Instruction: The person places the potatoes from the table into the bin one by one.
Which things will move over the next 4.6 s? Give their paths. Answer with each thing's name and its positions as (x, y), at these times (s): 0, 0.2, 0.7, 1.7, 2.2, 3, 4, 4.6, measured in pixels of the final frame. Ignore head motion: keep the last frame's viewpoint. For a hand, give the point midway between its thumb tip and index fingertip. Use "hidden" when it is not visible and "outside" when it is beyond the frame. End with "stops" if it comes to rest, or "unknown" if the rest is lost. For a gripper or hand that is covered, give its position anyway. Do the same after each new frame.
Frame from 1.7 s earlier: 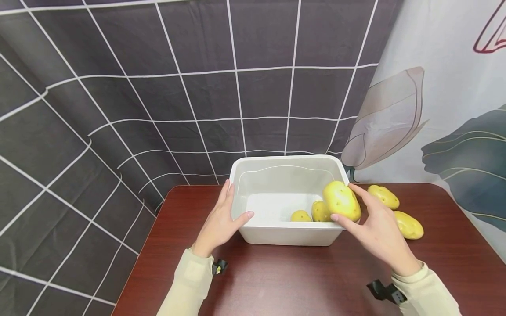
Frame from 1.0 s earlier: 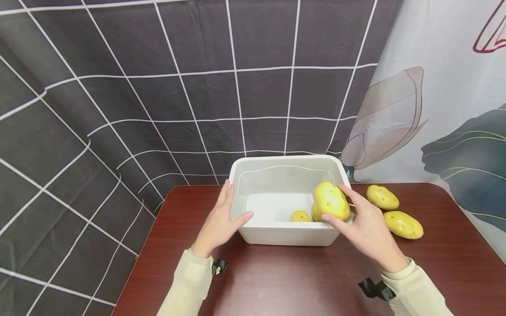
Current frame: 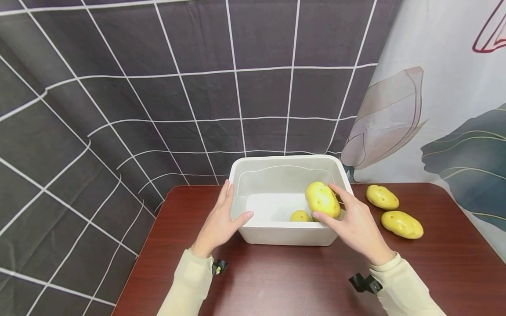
plump yellow potato: (323, 200) (321, 200) (320, 200) (314, 218) stops
right hand: (326, 199) (324, 199) (323, 198) (327, 199) (337, 197) (346, 195) (364, 196) (374, 198)

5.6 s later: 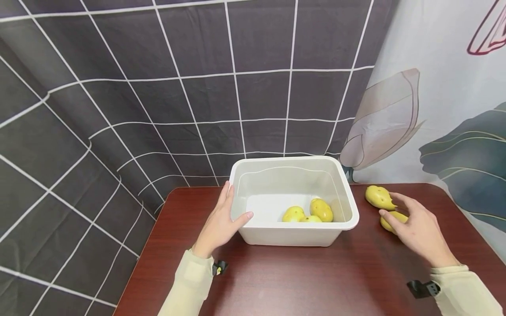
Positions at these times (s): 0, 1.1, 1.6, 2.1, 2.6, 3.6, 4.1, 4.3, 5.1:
right hand: (391, 203) (400, 208) (400, 210) (403, 213) (404, 219) (407, 223) stops

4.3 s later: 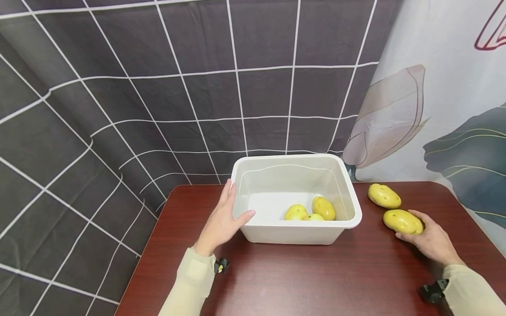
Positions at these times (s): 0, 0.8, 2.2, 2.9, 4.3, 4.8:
long yellow potato: (403, 222) (404, 222) (405, 219) (406, 217) (407, 213) (405, 209)
right hand: (410, 222) (411, 222) (410, 218) (411, 216) (412, 210) (410, 208)

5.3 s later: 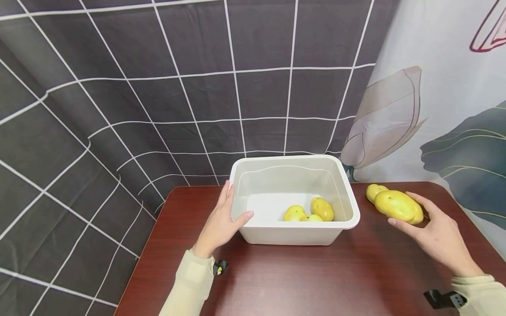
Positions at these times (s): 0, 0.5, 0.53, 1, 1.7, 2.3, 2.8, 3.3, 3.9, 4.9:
long yellow potato: (398, 206) (396, 206) (396, 206) (396, 206) (386, 202) (381, 200) (375, 198) (365, 199) (351, 198) (330, 197)
right hand: (404, 206) (401, 205) (401, 205) (402, 206) (393, 202) (386, 200) (380, 199) (369, 200) (354, 200) (334, 198)

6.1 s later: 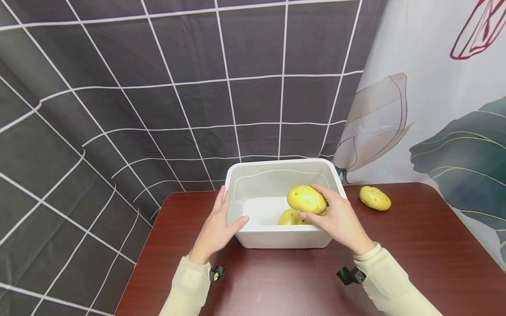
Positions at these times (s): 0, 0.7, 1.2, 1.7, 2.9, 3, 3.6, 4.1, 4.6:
long yellow potato: (307, 200) (305, 203) (306, 206) (295, 201) stops
right hand: (309, 200) (308, 203) (309, 203) (312, 201) (336, 196) (338, 196) (352, 193) (361, 192) (370, 189)

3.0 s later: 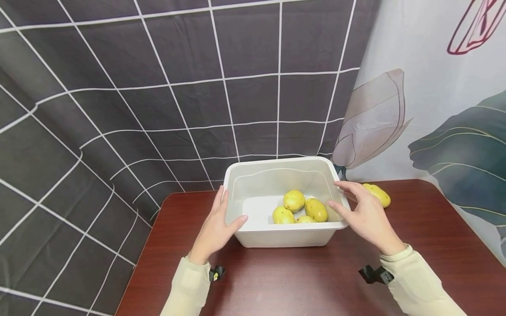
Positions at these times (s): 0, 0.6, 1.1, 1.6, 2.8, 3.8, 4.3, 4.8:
right hand: (337, 194) (350, 191) (360, 190) (368, 186) (379, 185) (384, 192) (384, 194) (381, 196)

